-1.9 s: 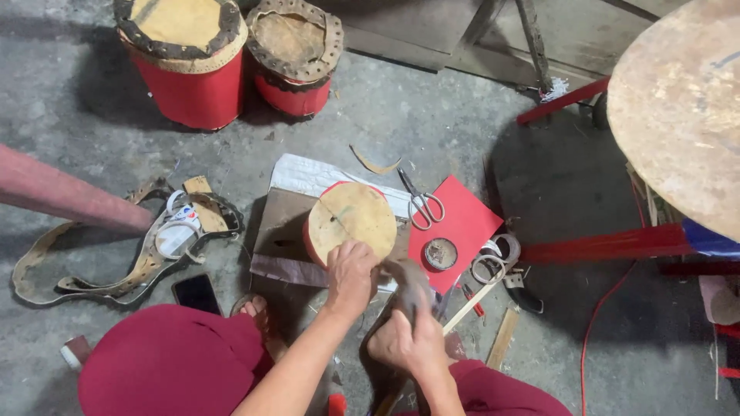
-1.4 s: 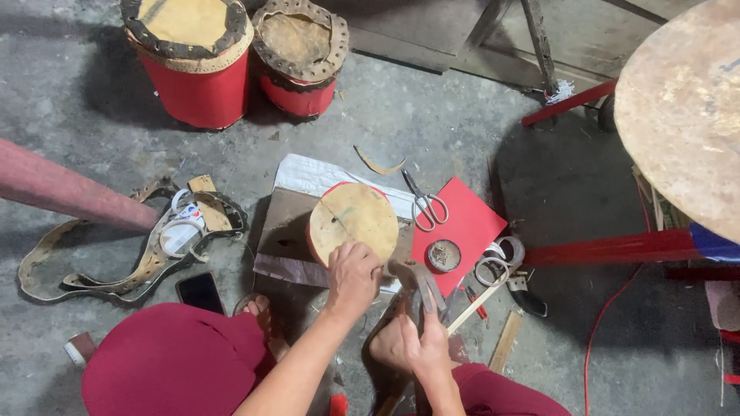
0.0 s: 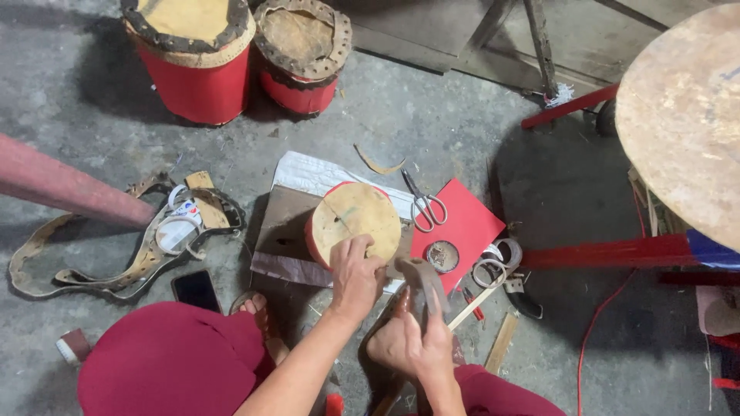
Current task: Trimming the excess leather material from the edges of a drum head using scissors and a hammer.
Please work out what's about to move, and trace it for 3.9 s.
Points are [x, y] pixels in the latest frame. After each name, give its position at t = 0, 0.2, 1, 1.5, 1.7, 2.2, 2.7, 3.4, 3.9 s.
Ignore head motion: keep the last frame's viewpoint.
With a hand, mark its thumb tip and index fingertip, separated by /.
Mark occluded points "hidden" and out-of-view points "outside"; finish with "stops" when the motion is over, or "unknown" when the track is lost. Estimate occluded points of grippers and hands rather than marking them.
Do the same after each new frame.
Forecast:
claw hammer with dark handle: [423, 303] [414, 306] [415, 304] [429, 302] [417, 303] [438, 301] [424, 303] [422, 313] [361, 349]
left hand: [378, 264]/[381, 269] [385, 265]/[384, 266] [376, 264]/[381, 266] [383, 263]/[380, 269] [380, 263]/[378, 268] [376, 268]/[378, 269] [378, 266]/[384, 266] [379, 260]/[381, 257] [369, 260]/[369, 256]
right hand: [410, 318]/[431, 285] [400, 316]/[416, 287] [401, 319]/[420, 284] [413, 320]/[434, 287] [405, 314]/[422, 282] [419, 318]/[432, 289] [410, 316]/[428, 282] [402, 318]/[423, 293] [349, 356]/[353, 324]

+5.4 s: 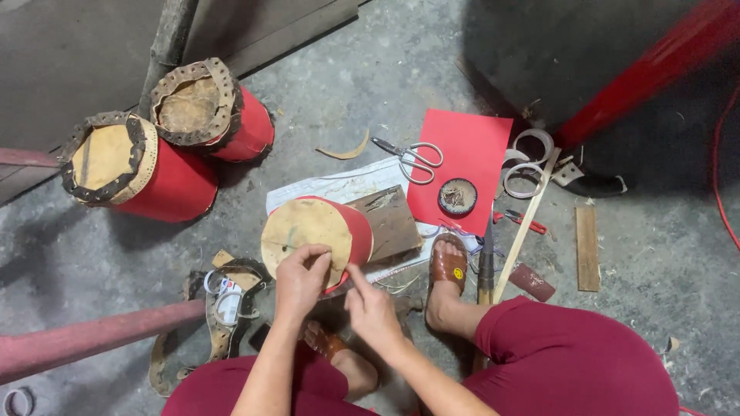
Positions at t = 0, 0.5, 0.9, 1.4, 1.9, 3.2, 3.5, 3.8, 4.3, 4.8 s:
left hand: [326, 256]/[330, 251] [331, 259]/[335, 254] [339, 261]/[343, 255] [338, 270]/[341, 268] [338, 263]/[340, 261] [334, 266]/[337, 260] [335, 266]/[340, 259] [338, 273]/[344, 270] [307, 267]/[311, 256] [350, 310]/[353, 307]
right hand: [352, 293]/[345, 264] [342, 296]/[337, 262] [355, 264]/[350, 263] [363, 254]/[351, 245] [348, 255]/[351, 243] [351, 264]/[355, 252] [353, 270]/[354, 258] [357, 269]/[355, 260] [350, 274]/[341, 268] [356, 272]/[350, 270]

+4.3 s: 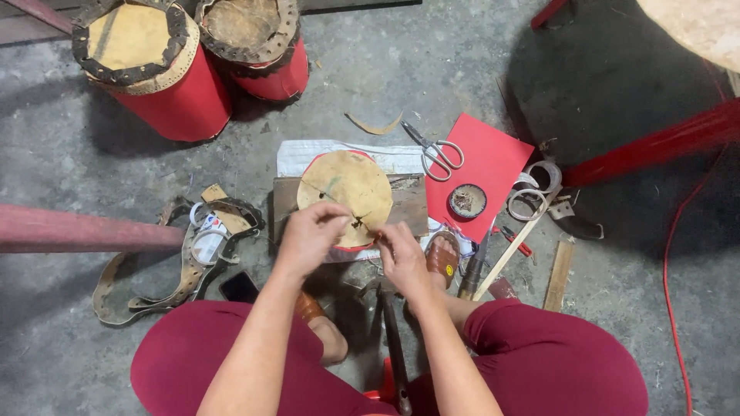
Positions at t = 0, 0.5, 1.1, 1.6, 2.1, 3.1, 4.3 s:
claw hammer with dark handle: [393, 335] [393, 335] [393, 335] [393, 335] [393, 335] [395, 341] [429, 258]
left hand: [344, 221]/[349, 212] [373, 275]/[376, 273] [378, 224]/[380, 218] [375, 222]/[378, 217] [379, 224]/[382, 219] [383, 223]/[384, 222] [380, 221]/[382, 229]
right hand: [378, 241]/[372, 233] [378, 242]/[373, 238] [386, 224]/[383, 228] [384, 226]/[380, 229] [380, 228]/[376, 231] [382, 313]/[399, 296] [421, 266]/[428, 239]

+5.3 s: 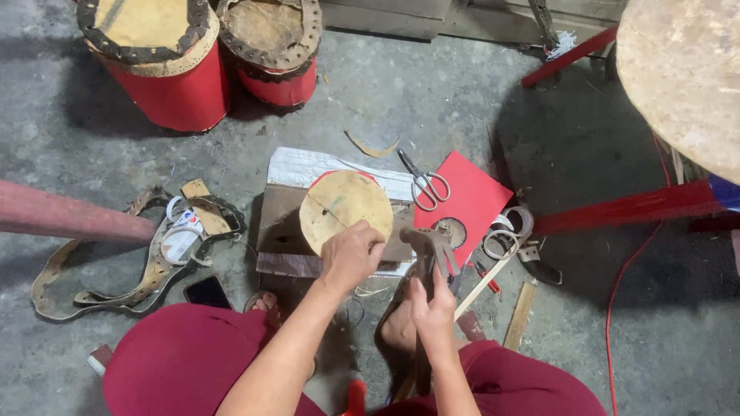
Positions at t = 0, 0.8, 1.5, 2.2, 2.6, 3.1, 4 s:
claw hammer with dark handle: [429, 280] [429, 293] [456, 308] [438, 305] [432, 302] [429, 302] [424, 300]
left hand: [381, 240]/[383, 248] [387, 248]/[380, 266] [383, 274]/[383, 265] [371, 243]/[372, 230] [379, 238]/[382, 233] [376, 241]/[381, 239] [379, 244]/[381, 243]
right hand: [416, 280]/[428, 260] [424, 278]/[435, 255] [455, 292]/[475, 268] [427, 291]/[449, 265] [422, 290]/[442, 267] [419, 290]/[439, 268] [411, 286]/[426, 262]

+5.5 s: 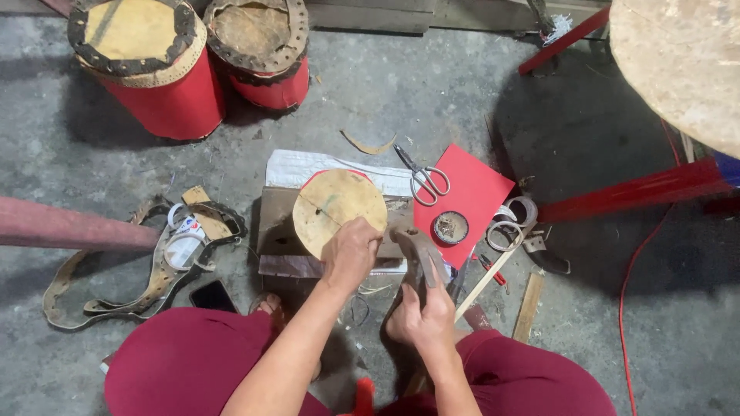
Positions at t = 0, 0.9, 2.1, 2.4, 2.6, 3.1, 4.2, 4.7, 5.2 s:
claw hammer with dark handle: [421, 280] [420, 280] [393, 351] stops
left hand: [374, 234]/[377, 246] [378, 239]/[379, 243] [364, 247]/[366, 244] [303, 218]/[304, 211] [289, 206]/[290, 200] [303, 203]/[305, 202] [376, 284]/[378, 292] [369, 274]/[375, 265] [312, 231]/[313, 227]
right hand: [408, 285]/[424, 250] [408, 286]/[427, 255] [375, 279]/[375, 259] [377, 271]/[384, 243] [376, 269]/[383, 241] [378, 269]/[390, 234] [381, 288]/[379, 278] [405, 269]/[401, 268] [444, 250]/[438, 250]

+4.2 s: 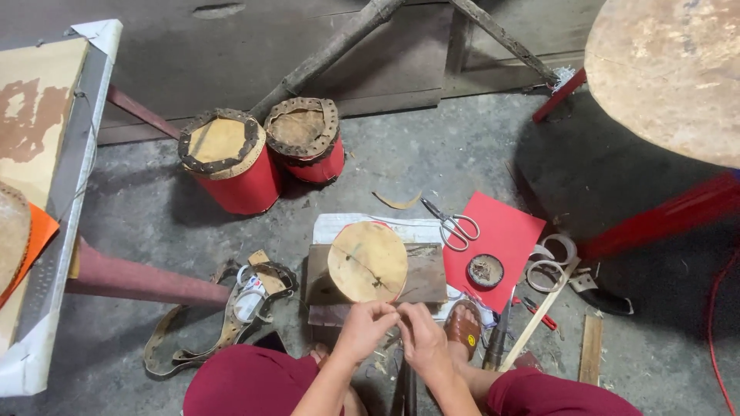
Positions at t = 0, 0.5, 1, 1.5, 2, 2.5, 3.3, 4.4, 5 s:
left hand: [396, 317]/[397, 324] [389, 308]/[395, 300] [337, 272]/[339, 270] [348, 237]/[351, 220] [331, 230]/[330, 224] [339, 238]/[339, 234] [395, 301]/[384, 263] [337, 254]/[319, 240] [335, 234]/[321, 223]
right hand: [401, 321]/[398, 312] [428, 307]/[425, 307] [480, 293]/[474, 294] [404, 259]/[402, 238] [427, 277]/[429, 263] [400, 287]/[404, 263] [397, 294]/[418, 262] [397, 373]/[418, 356] [447, 260]/[446, 242]

